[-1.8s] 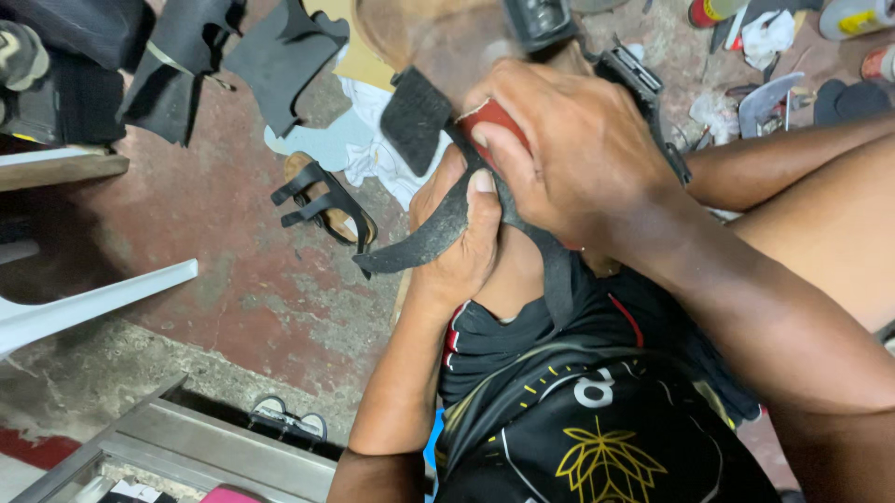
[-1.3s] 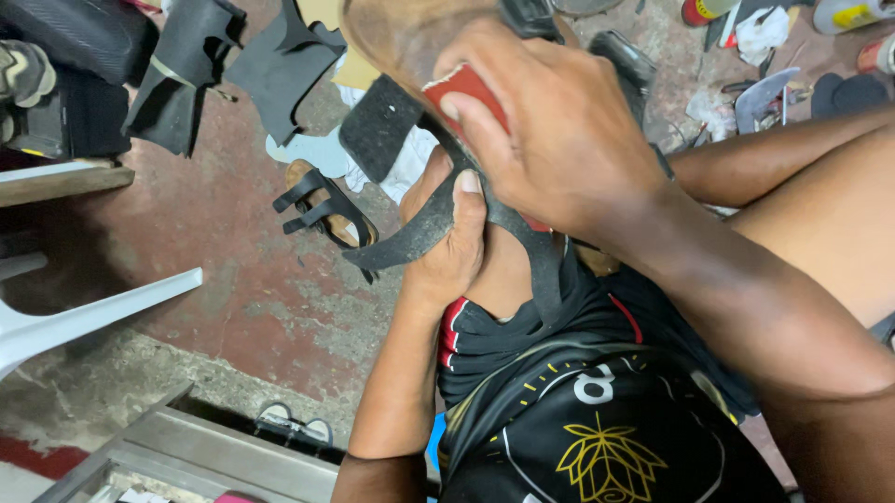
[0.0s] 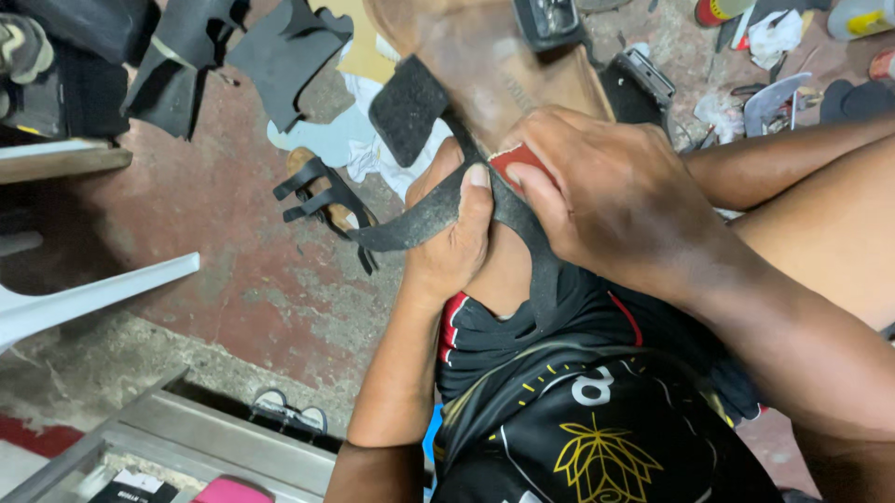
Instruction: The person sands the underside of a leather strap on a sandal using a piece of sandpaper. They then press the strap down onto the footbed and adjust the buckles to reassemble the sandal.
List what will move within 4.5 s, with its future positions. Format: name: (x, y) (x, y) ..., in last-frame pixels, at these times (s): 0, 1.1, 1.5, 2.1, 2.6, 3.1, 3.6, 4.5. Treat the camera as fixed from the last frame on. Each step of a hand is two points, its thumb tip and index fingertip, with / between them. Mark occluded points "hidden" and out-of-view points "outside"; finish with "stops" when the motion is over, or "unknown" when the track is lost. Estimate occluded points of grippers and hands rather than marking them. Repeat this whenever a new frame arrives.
black-strapped sandal with tan footbed: (482, 77) (463, 117) (473, 128) (463, 106) (459, 90) (461, 82) (494, 81) (485, 82)
red piece of sandpaper: (520, 163) (630, 329) (668, 319) (579, 304) (506, 166) (502, 154) (531, 173) (528, 159)
left hand: (479, 170)/(483, 164) (438, 168)/(456, 129) (431, 168)/(456, 139) (460, 198)/(467, 195) (483, 197)/(474, 208) (485, 191)/(485, 191) (489, 186)/(490, 195) (494, 192)/(500, 188)
right hand: (505, 171)/(521, 155) (600, 343)/(588, 296) (632, 309)/(625, 275) (565, 304)/(557, 274) (491, 173)/(505, 159) (489, 160)/(505, 152) (504, 173)/(521, 162) (498, 172)/(505, 150)

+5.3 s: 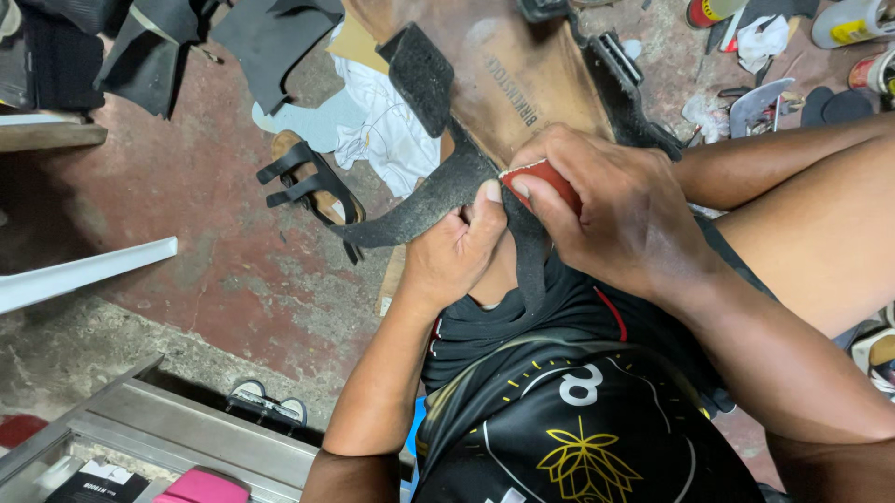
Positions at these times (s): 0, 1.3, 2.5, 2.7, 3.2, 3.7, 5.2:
black-strapped sandal with tan footbed: (503, 87) (503, 83) (493, 81) (489, 69) (500, 78) stops
right hand: (514, 177)/(525, 169) (526, 178)/(540, 170) (520, 176)/(536, 163) (517, 171)/(528, 160) (527, 184)/(540, 167) (527, 179)/(542, 166) (528, 171)/(540, 157)

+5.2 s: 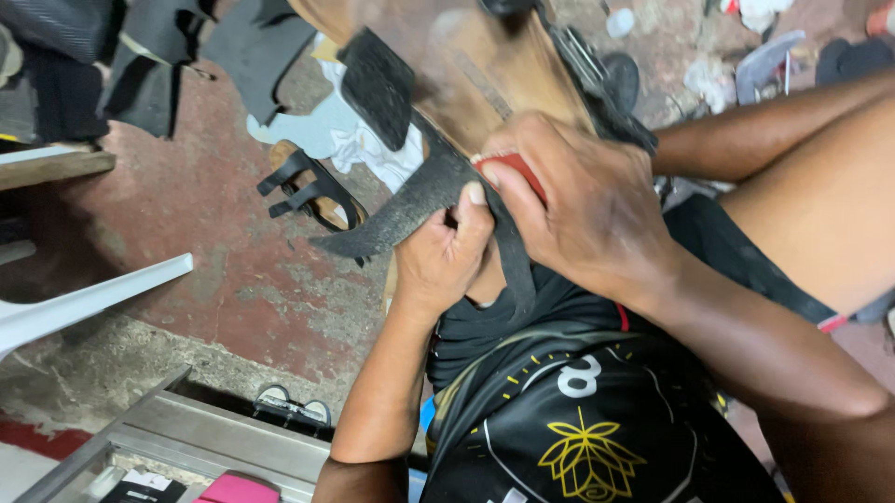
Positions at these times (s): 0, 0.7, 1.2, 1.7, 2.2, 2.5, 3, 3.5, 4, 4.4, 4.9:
black-strapped sandal with tan footbed: (461, 73) (475, 80) (451, 74) (423, 109) (427, 114) (441, 104) (482, 83) (570, 55) (616, 55) (607, 37) (607, 48)
red piece of sandpaper: (513, 169) (530, 183) (538, 151) (684, 315) (572, 301) (572, 311) (610, 315) (632, 320) (802, 338) (870, 236) (786, 107)
left hand: (483, 192)/(489, 181) (483, 194)/(486, 182) (471, 190)/(479, 201) (423, 190)/(420, 231) (413, 169)/(411, 182) (339, 135)/(362, 136) (346, 175)/(401, 134) (466, 136)/(561, 83) (612, 146)/(632, 98) (588, 137)/(603, 105) (601, 174)/(613, 126)
right hand: (495, 172)/(507, 156) (502, 181)/(513, 166) (503, 152)/(517, 127) (631, 278)/(636, 281) (533, 261)/(564, 235) (531, 264)/(546, 239) (577, 226)/(541, 242) (592, 241)/(566, 246) (802, 303)/(803, 276) (854, 218)/(878, 177) (751, 105)/(805, 67)

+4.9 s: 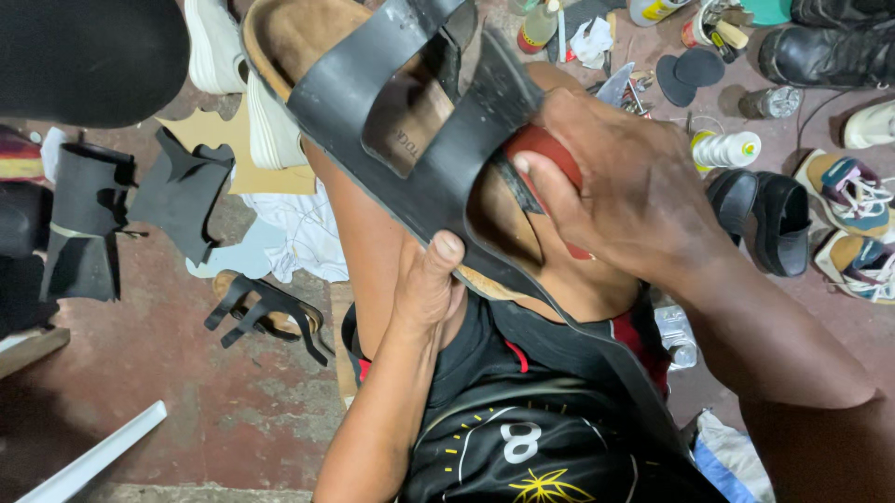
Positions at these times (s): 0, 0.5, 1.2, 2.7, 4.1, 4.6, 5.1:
black-strapped sandal with tan footbed: (420, 140) (412, 180) (417, 183) (412, 179) (438, 170) stops
red piece of sandpaper: (545, 156) (558, 207) (519, 210) (630, 224) (520, 184) (527, 185) (513, 194)
left hand: (444, 244)/(466, 187) (471, 275)/(461, 207) (482, 264)/(468, 213) (467, 262)/(459, 204) (478, 253)/(468, 189) (483, 257)/(470, 188) (486, 254)/(473, 190)
right hand: (521, 162)/(543, 125) (549, 221)/(537, 174) (530, 227)/(536, 210) (613, 254)/(627, 181) (514, 192)/(513, 164) (511, 189)/(529, 166) (519, 203)/(534, 179)

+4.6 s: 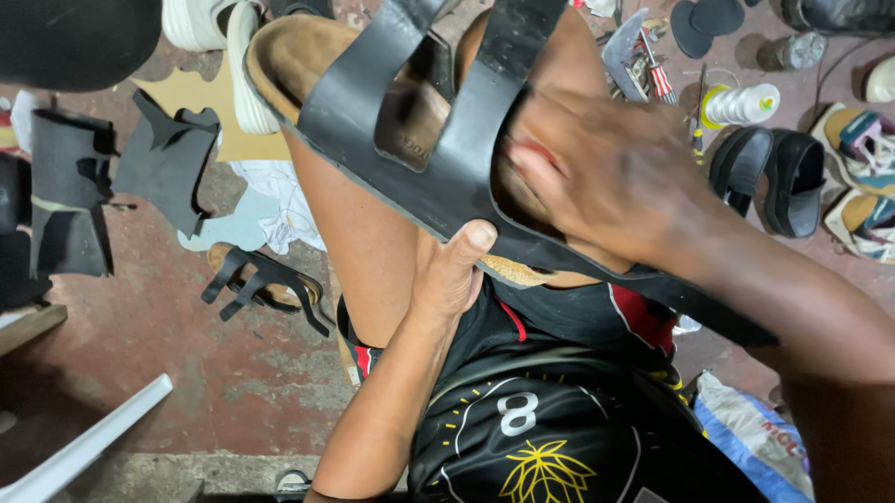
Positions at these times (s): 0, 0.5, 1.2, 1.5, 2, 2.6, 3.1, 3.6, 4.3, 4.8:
black-strapped sandal with tan footbed: (434, 140) (437, 139) (424, 134) (394, 158) (388, 212) (389, 141) (394, 140) (403, 139) (406, 134) (420, 135)
red piece of sandpaper: (534, 154) (519, 163) (624, 141) (665, 213) (639, 308) (643, 196) (527, 129) (500, 133) (513, 134) (519, 141)
left hand: (485, 234)/(469, 157) (488, 230)/(473, 159) (479, 233)/(464, 158) (465, 262)/(462, 165) (501, 285)/(446, 181) (445, 236)/(427, 167) (452, 235)/(451, 175) (469, 226)/(452, 160) (421, 224)/(453, 160) (446, 218)/(451, 156)
right hand: (516, 158)/(537, 131) (526, 174)/(543, 146) (565, 140)/(573, 120) (641, 205)/(626, 143) (598, 204)/(561, 270) (613, 222)/(615, 149) (508, 148)/(525, 118) (494, 149)/(503, 119) (502, 151)/(529, 117) (500, 151)/(519, 131)

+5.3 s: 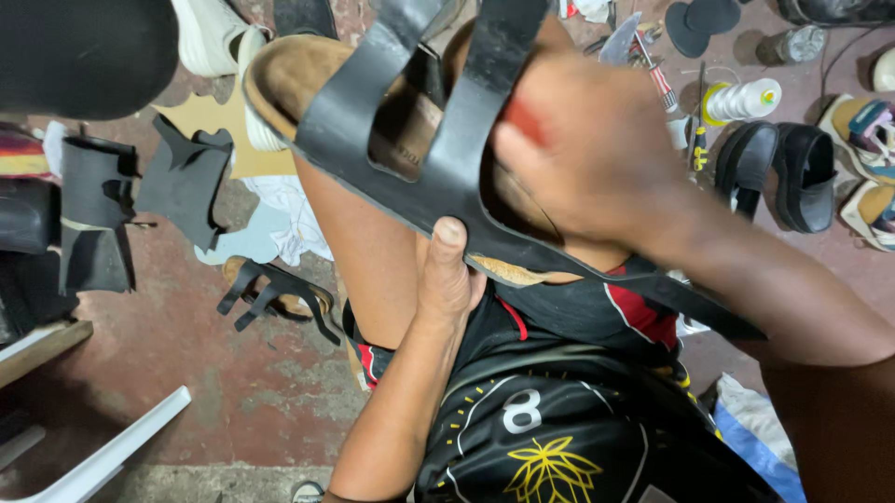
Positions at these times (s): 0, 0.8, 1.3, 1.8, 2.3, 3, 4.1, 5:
black-strapped sandal with tan footbed: (427, 142) (405, 142) (407, 140) (421, 133) (426, 134) (435, 136) (433, 126) (432, 118)
red piece of sandpaper: (523, 123) (627, 174) (703, 158) (581, 146) (522, 136) (524, 154) hidden (502, 140)
left hand: (447, 227)/(457, 164) (417, 220)/(450, 165) (424, 222)/(451, 166) (434, 224)/(464, 168) (446, 217)/(463, 157) (457, 219)/(465, 157) (457, 214)/(458, 155) (451, 211)/(462, 149)
right hand: (504, 129)/(509, 100) (602, 265)/(634, 144) (713, 175)/(709, 156) (566, 162)/(574, 130) (507, 149)/(505, 118) (533, 167)/(514, 133) (501, 151)/(511, 135) (513, 138)/(521, 123)

